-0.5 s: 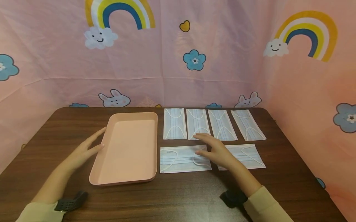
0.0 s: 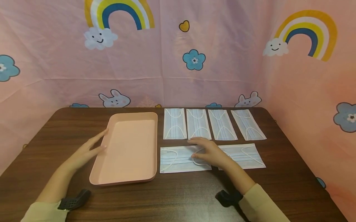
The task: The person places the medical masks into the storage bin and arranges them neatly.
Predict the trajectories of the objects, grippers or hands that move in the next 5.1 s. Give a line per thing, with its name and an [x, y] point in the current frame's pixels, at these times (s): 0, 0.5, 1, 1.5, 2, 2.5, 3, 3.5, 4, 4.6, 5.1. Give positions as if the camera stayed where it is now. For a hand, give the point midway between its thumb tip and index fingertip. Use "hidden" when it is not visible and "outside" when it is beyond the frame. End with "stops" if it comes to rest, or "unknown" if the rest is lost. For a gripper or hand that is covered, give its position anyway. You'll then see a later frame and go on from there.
light blue medical mask: [185, 159] [185, 159] [185, 158] [185, 158] [185, 158] [184, 158] [183, 151] [184, 143] [180, 133] [166, 130] [154, 132]
right hand: [184, 149] [183, 151] [182, 152] [182, 153] [181, 152] [180, 151] [180, 146] [184, 137] [183, 131] [168, 128] [156, 130]

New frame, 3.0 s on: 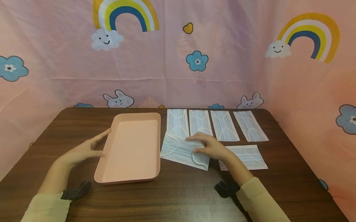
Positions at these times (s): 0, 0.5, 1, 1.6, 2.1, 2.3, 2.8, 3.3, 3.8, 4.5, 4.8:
light blue medical mask: [186, 151] [187, 142] [184, 133] [169, 130] [158, 132] [153, 133] [145, 131] [136, 135] [134, 138] [127, 144] [127, 143]
right hand: [183, 145] [187, 137] [186, 130] [172, 128] [160, 130] [155, 131] [145, 129] [135, 132] [131, 136] [126, 147] [127, 148]

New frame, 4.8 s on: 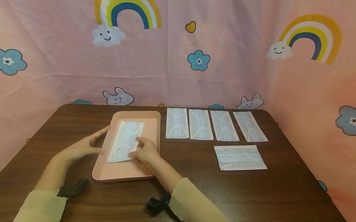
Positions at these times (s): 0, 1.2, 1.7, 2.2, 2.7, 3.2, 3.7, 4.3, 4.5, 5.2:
right hand: [126, 147] [123, 146] [141, 146] [167, 150] [196, 149] [222, 146] [232, 145] [230, 150] [230, 151] [228, 152]

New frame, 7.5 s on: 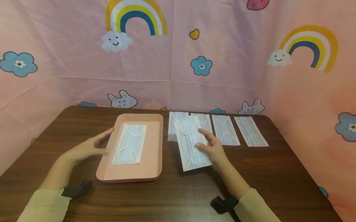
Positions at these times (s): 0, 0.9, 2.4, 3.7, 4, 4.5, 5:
light blue medical mask: [193, 143] [162, 134] [130, 140] [130, 146] stops
right hand: [191, 137] [160, 128] [130, 130] [131, 141] [131, 142] [129, 142] [128, 139]

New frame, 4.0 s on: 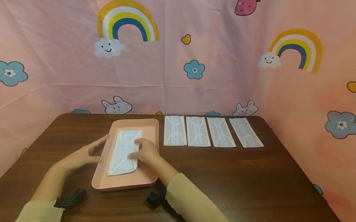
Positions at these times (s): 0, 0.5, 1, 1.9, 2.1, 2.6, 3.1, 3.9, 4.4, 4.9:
right hand: [127, 149] [125, 148] [124, 146] [155, 137] [166, 136] [191, 134] [220, 130] [252, 129] stops

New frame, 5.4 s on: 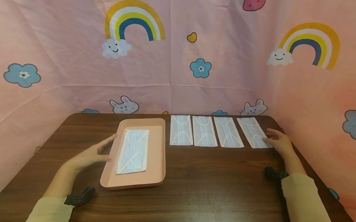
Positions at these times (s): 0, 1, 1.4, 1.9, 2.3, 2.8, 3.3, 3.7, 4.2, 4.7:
light blue medical mask: [254, 133] [255, 132] [256, 133] [258, 130] [265, 125] [257, 117] [239, 114] [218, 119] [192, 126] [164, 131]
right hand: [259, 133] [257, 134] [259, 135] [261, 134] [265, 129] [255, 123] [238, 120] [219, 126] [193, 133] [165, 137]

